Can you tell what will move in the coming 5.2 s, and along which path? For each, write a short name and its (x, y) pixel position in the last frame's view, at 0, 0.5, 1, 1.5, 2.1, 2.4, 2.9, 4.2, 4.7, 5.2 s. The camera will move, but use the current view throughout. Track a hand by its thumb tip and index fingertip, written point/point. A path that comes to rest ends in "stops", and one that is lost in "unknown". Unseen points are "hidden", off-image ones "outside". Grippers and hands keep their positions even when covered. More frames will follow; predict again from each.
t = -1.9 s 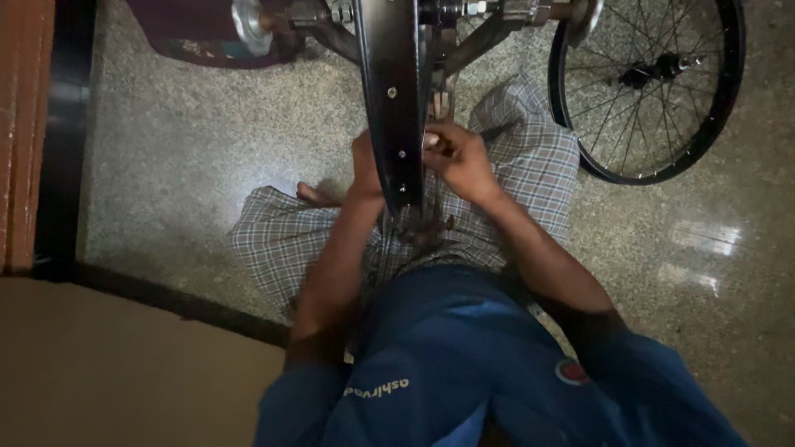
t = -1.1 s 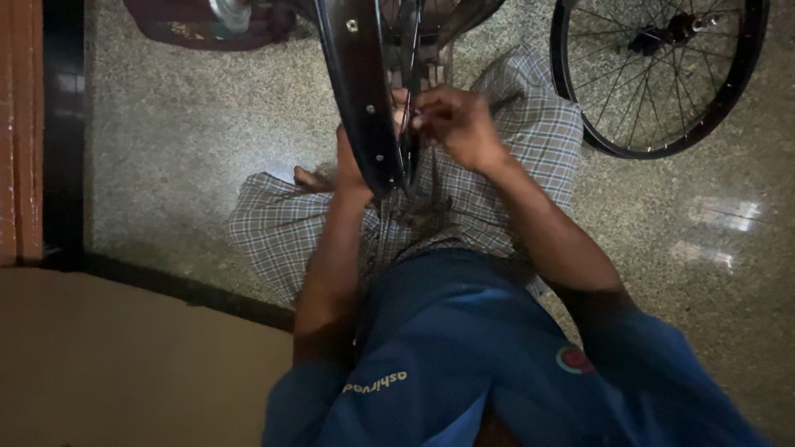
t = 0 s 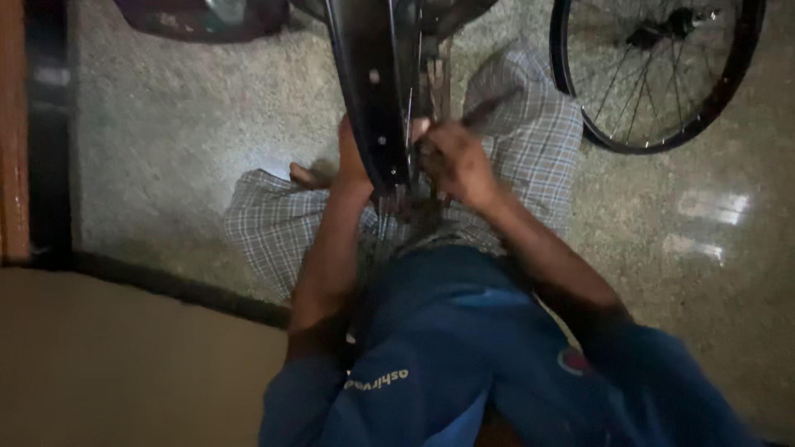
black spoked bicycle wheel: (375, 72) (399, 74) (391, 60) (387, 65) (381, 68) (368, 72) (378, 76) (373, 74) (381, 61) (388, 62)
small metal ring spoke wrench: hidden hidden hidden hidden (425, 119) (420, 107) hidden (412, 136) (418, 163) (423, 144)
left hand: (424, 123)/(404, 118) (429, 141)/(429, 131) (387, 182)/(412, 156) (415, 129)/(411, 125) (364, 93)/(386, 78) (383, 90)/(400, 68) (391, 116)/(393, 97) (408, 130)/(413, 123) (380, 165)/(406, 130) (405, 101)/(410, 86)
right hand: (422, 156)/(421, 144) (433, 176)/(425, 163) (430, 213)/(428, 191) (436, 157)/(437, 144) (442, 116)/(433, 103) (435, 109)/(420, 85) (425, 106)/(407, 86) (423, 167)/(420, 145) (416, 192)/(425, 190) (431, 180)/(429, 168)

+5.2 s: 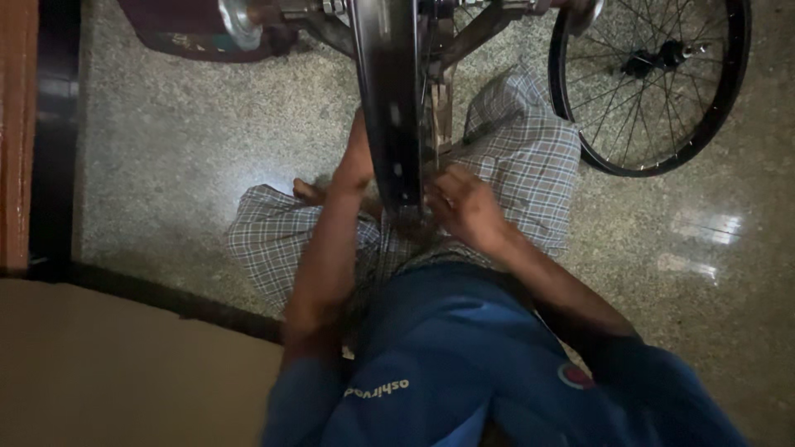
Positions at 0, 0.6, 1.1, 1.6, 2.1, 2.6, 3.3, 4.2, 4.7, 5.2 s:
black spoked bicycle wheel: (390, 84) (394, 81) (375, 87) (377, 93) (379, 98) (385, 93) (390, 88) (383, 95) (368, 101) (375, 99)
small metal ring spoke wrench: (423, 162) (428, 144) (440, 106) (416, 133) hidden hidden hidden hidden (439, 120) (411, 147)
left hand: (406, 120)/(411, 107) (419, 139)/(407, 134) (409, 117)/(401, 94) (396, 151)/(396, 145) (422, 144)/(411, 140) (387, 190)/(403, 170) (386, 193)/(409, 171) (423, 151)/(406, 138) (403, 148)/(399, 137) (381, 148)/(390, 139)
right hand: (430, 197)/(429, 185) (426, 160)/(418, 133) (453, 110)/(441, 89) (422, 144)/(414, 136) (427, 168)/(433, 163) (416, 225)/(419, 210) (418, 226)/(421, 207) (427, 164)/(412, 137) (445, 115)/(437, 104) (420, 155)/(415, 145)

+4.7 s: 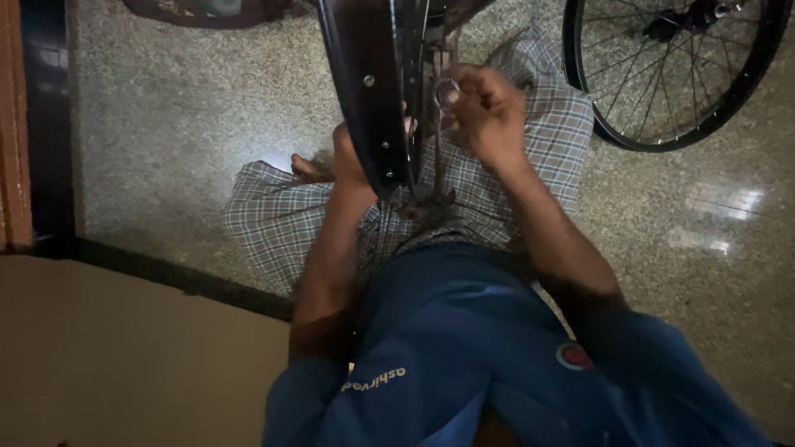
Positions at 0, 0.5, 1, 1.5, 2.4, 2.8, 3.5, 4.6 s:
black spoked bicycle wheel: (370, 72) (378, 70) (377, 74) (382, 75) (381, 68) (395, 64) (403, 50) (404, 45)
small metal ring spoke wrench: (446, 93) (415, 123) (415, 113) hidden hidden hidden hidden hidden
left hand: (407, 124)/(403, 112) (383, 124)/(393, 114) (398, 130)/(404, 110) (420, 125)/(406, 127) (434, 126)/(418, 118) (401, 159)/(418, 130) (413, 109)/(407, 93) (374, 87)/(368, 79)
right hand: (452, 89)/(444, 76) (425, 131)/(420, 120) (422, 113)/(416, 111) (432, 138)/(431, 135) (424, 162)/(415, 143) (418, 202)/(424, 181) (426, 119)/(419, 92) (472, 100)/(470, 90)

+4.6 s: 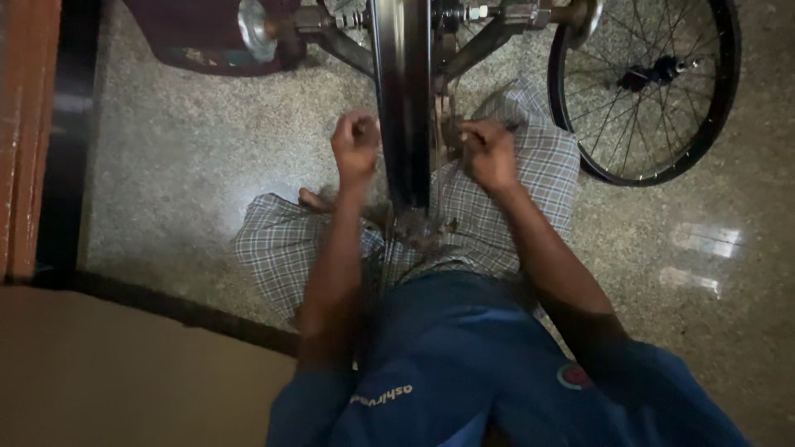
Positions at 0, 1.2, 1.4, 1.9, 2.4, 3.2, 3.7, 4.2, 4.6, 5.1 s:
black spoked bicycle wheel: (402, 84) (392, 87) (392, 87) (390, 85) (394, 87) (387, 85) (386, 89) (388, 91) (387, 88) (397, 94)
small metal ring spoke wrench: hidden hidden hidden hidden hidden (432, 179) (432, 184) (430, 176) (428, 171) (430, 153)
left hand: (374, 121)/(368, 115) (385, 76)/(385, 63) (384, 75)/(385, 64) (384, 75)/(386, 64) (385, 75)/(384, 66) (382, 79)/(386, 70) (386, 80)/(393, 80) (379, 77)/(383, 72) (381, 77)/(382, 77) (411, 146)/(401, 134)
right hand: (465, 134)/(463, 125) (460, 135)/(455, 130) (460, 134)/(456, 130) (461, 135)/(457, 130) (458, 157)/(454, 150) (422, 225)/(438, 197) (412, 219)/(427, 196) (439, 172)/(430, 153) (430, 198)/(429, 187) (433, 150)/(424, 134)

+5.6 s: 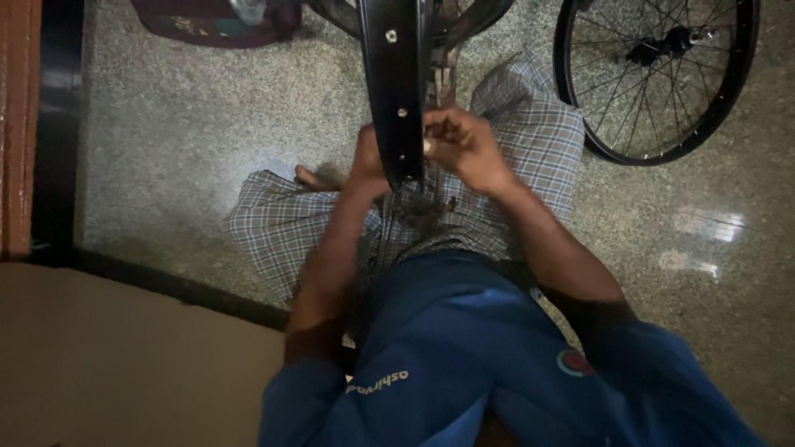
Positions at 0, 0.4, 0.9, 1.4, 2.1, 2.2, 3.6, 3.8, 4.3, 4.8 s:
black spoked bicycle wheel: (396, 75) (389, 71) (411, 26) (392, 9) (418, 1) outside outside outside outside (394, 0)
small metal ring spoke wrench: (427, 140) (443, 128) hidden hidden hidden (466, 11) (459, 95) hidden hidden hidden
left hand: (425, 142)/(420, 136) (434, 136)/(413, 132) (385, 171)/(399, 141) (368, 146)/(382, 119) (413, 166)/(395, 127) (416, 166)/(403, 133) (410, 112)/(392, 42) (408, 120)/(386, 38) (389, 128)/(366, 51) (395, 129)/(372, 56)
right hand: (425, 141)/(418, 124) (446, 133)/(444, 124) (425, 118)/(386, 99) (405, 128)/(372, 80) (365, 9)/outside (398, 8)/outside (453, 100)/(437, 80) (442, 99)/(425, 68) (419, 131)/(423, 122) (440, 129)/(415, 95)

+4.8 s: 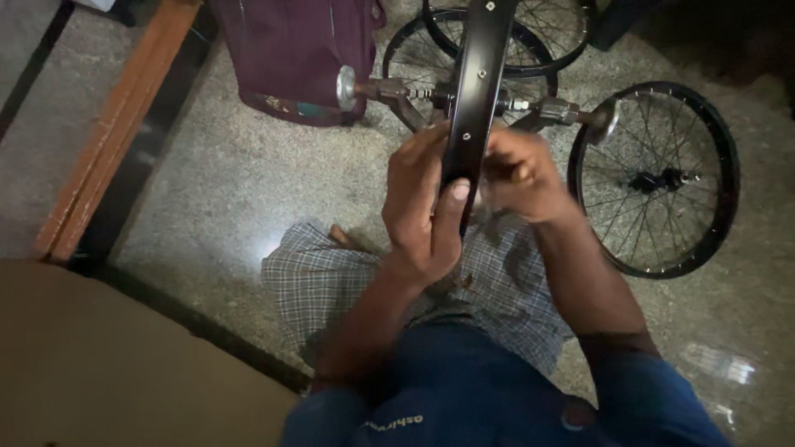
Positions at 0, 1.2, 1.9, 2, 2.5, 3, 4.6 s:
small metal ring spoke wrench: hidden hidden (487, 148) (490, 139) hidden hidden (524, 156)
left hand: (459, 176)/(453, 128) (459, 193)/(455, 153) (461, 161)/(450, 120) (460, 164)/(450, 121) (467, 179)/(456, 142) (464, 189)/(456, 157) unknown
right hand: (478, 189)/(465, 162) (469, 199)/(477, 194) (481, 147)/(479, 132) (489, 149)/(483, 129) (484, 174)/(478, 141) (485, 180)/(488, 170) (516, 174)/(518, 167)

